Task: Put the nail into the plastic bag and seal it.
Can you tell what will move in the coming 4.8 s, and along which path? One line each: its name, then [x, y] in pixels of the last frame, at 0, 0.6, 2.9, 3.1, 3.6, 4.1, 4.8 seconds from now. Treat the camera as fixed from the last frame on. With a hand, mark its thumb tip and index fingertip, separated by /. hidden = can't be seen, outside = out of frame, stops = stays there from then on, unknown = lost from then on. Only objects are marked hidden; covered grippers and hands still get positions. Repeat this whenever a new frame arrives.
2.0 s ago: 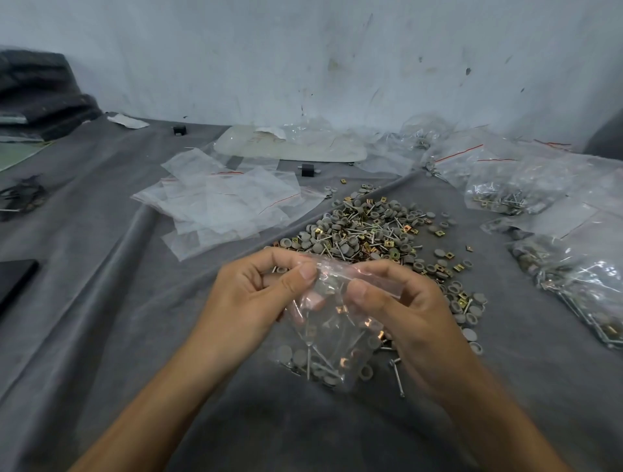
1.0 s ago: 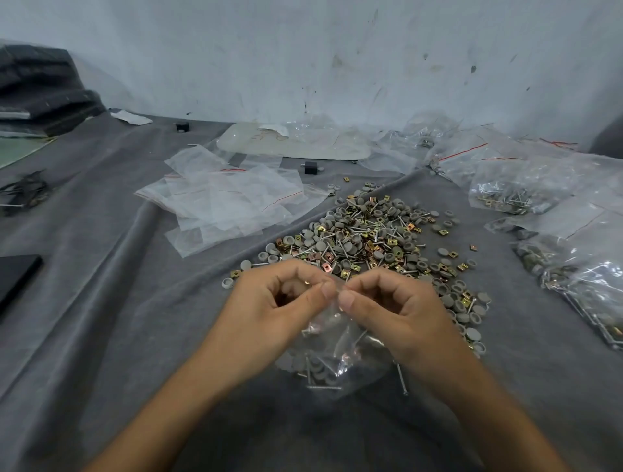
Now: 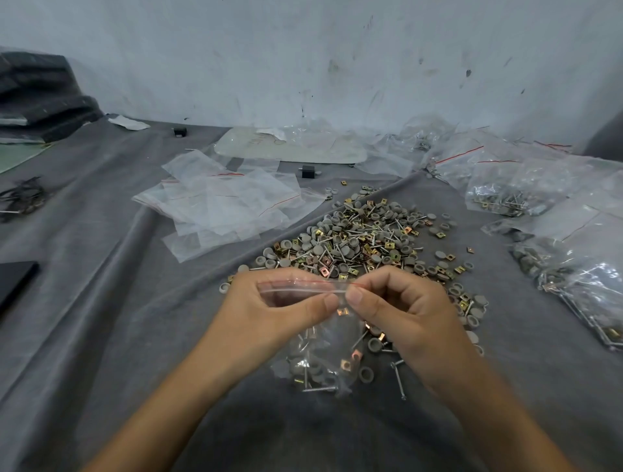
small clear zip bag: hidden hidden hidden hidden [224, 233] [274, 268] [281, 286]
left hand: [338, 300]/[341, 288] [338, 301]/[338, 294] [260, 247]/[262, 254] [232, 241]/[231, 224] [222, 254]/[221, 257] [253, 231]/[258, 261] [238, 223]/[297, 243]
right hand: [350, 296]/[346, 300] [344, 303]/[339, 305] [529, 252]/[526, 243] [462, 255]/[454, 255] [374, 306]/[367, 305] [355, 301]/[346, 299] [327, 314]/[332, 297]

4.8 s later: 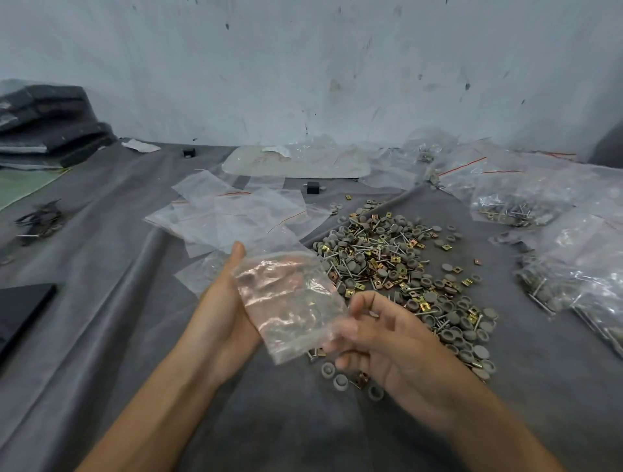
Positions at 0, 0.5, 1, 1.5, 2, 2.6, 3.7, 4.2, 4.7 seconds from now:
small clear zip bag: [289, 305] [317, 305] [337, 299] [332, 294] [325, 297] [270, 280] [256, 303] [268, 305] [298, 324]
left hand: [246, 243]/[304, 262] [263, 241]/[252, 253] [350, 348]/[349, 320] [339, 341]/[336, 322] [341, 346]/[363, 319] [273, 290]/[296, 271] [299, 315]/[315, 297] [307, 307]/[317, 296] [305, 311]/[327, 298]
right hand: [334, 332]/[340, 314] [351, 308]/[345, 323] [336, 319]/[348, 328] [331, 334]/[340, 344] [342, 329]/[350, 326] [448, 299]/[435, 283] [356, 338]/[353, 318] [384, 315]/[375, 300] [362, 312]/[360, 311]

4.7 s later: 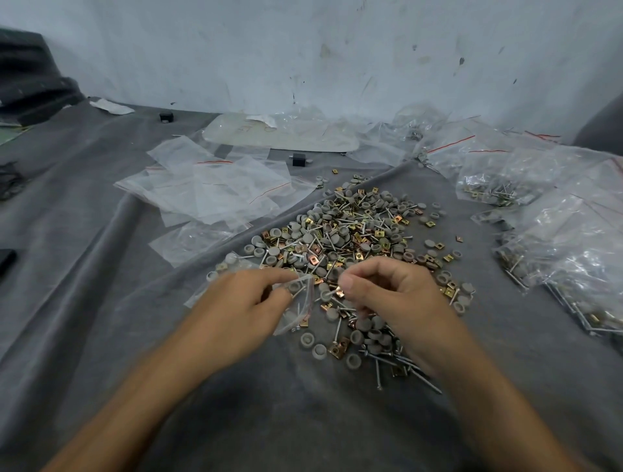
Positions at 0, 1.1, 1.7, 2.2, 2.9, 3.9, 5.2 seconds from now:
small clear zip bag: [277, 295] [284, 291] [290, 294] [289, 292] [289, 292] [291, 293] [293, 296]
right hand: [343, 282]/[341, 282] [331, 302]/[333, 301] [329, 285]/[326, 292] [346, 284]/[339, 281] [342, 310]/[336, 295] [348, 288]/[342, 290] [330, 329]/[342, 331]

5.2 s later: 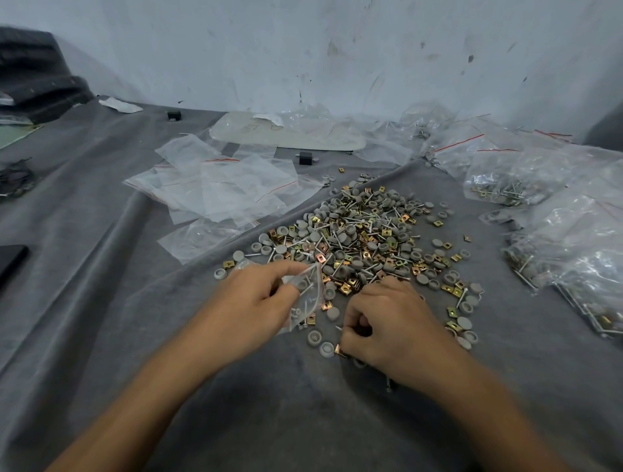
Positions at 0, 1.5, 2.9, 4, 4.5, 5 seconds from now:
silver nail: hidden hidden hidden [367, 305] [351, 277] [321, 286]
left hand: [296, 283]/[328, 270] [294, 280]/[317, 266] [295, 285]/[318, 267] [290, 285]/[317, 267] [290, 284]/[315, 262] [295, 284]/[320, 270]
right hand: [338, 327]/[349, 330] [369, 298]/[370, 298] [312, 304]/[313, 289] [366, 307]/[380, 315] [353, 285]/[359, 289] [334, 289]/[326, 275]

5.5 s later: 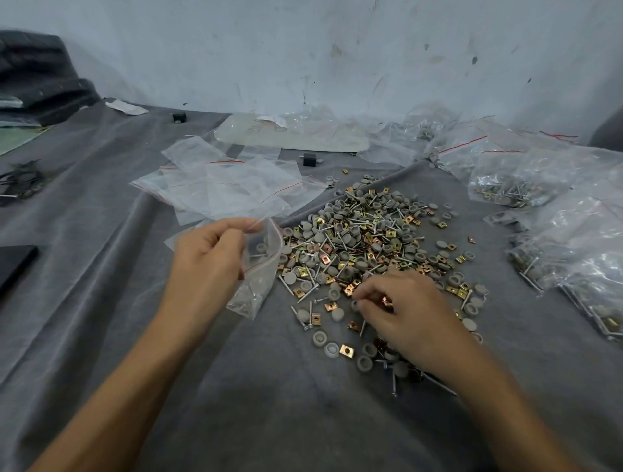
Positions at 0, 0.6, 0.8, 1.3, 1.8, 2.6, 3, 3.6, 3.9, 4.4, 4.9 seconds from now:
small clear zip bag: [255, 270] [312, 288] [315, 292] [298, 277] [301, 277] [316, 289] [299, 276] [303, 276] [307, 280] [311, 281] [296, 271]
left hand: [235, 238]/[267, 229] [299, 278]/[329, 260] [311, 279]/[338, 264] [282, 268]/[307, 249] [283, 267]/[308, 249] [310, 281]/[337, 262] [282, 269]/[307, 249] [287, 268]/[312, 248] [298, 270]/[324, 249] [304, 269]/[328, 253] [275, 260]/[305, 244]
right hand: [356, 300]/[351, 299] [361, 280]/[364, 283] [347, 285]/[344, 281] [337, 344]/[353, 343] [340, 349]/[355, 350] [346, 283]/[339, 277] [334, 305]/[331, 302] [320, 311]/[326, 305] [342, 290]/[347, 289] [349, 277]/[346, 273] [315, 316]/[315, 304]

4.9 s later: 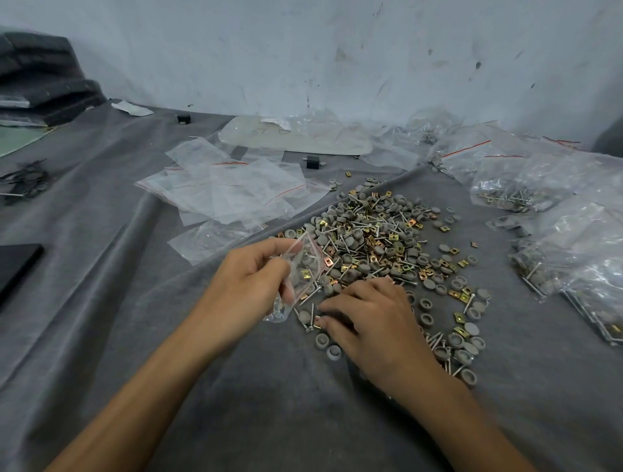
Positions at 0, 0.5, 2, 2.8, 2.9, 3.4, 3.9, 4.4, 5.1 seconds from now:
small clear zip bag: [300, 273] [302, 275] [304, 278] [317, 286] [321, 289] [322, 289] [313, 284] [247, 262] [219, 257]
left hand: [279, 262]/[309, 246] [285, 265]/[310, 247] [282, 267]/[312, 251] [299, 277]/[333, 257] [308, 281]/[342, 259] [311, 281]/[343, 262] [297, 270]/[331, 254] [225, 239]/[249, 232] [202, 223]/[193, 215]
right hand: [318, 318]/[318, 306] [329, 309]/[329, 307] [344, 291]/[354, 284] [351, 276]/[350, 264] [346, 280]/[345, 265] [351, 277]/[350, 268] [384, 283]/[381, 281] [345, 318]/[346, 303] [356, 311]/[346, 299]

